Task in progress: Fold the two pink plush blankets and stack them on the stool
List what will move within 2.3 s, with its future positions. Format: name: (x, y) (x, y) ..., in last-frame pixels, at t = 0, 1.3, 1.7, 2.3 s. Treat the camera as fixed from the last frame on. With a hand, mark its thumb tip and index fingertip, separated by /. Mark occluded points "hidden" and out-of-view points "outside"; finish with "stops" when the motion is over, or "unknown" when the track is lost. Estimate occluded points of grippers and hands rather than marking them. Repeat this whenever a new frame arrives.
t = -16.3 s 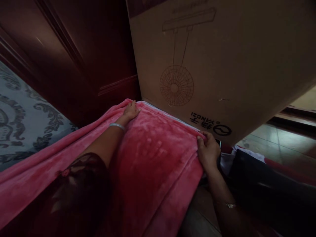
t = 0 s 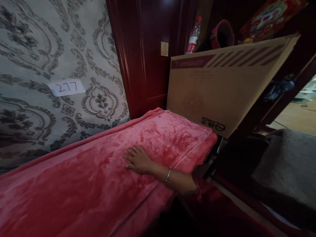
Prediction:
pink plush blanket: (94, 178) (121, 162) (128, 158) (130, 156)
right hand: (124, 168)/(122, 156) (180, 116)/(180, 116) stops

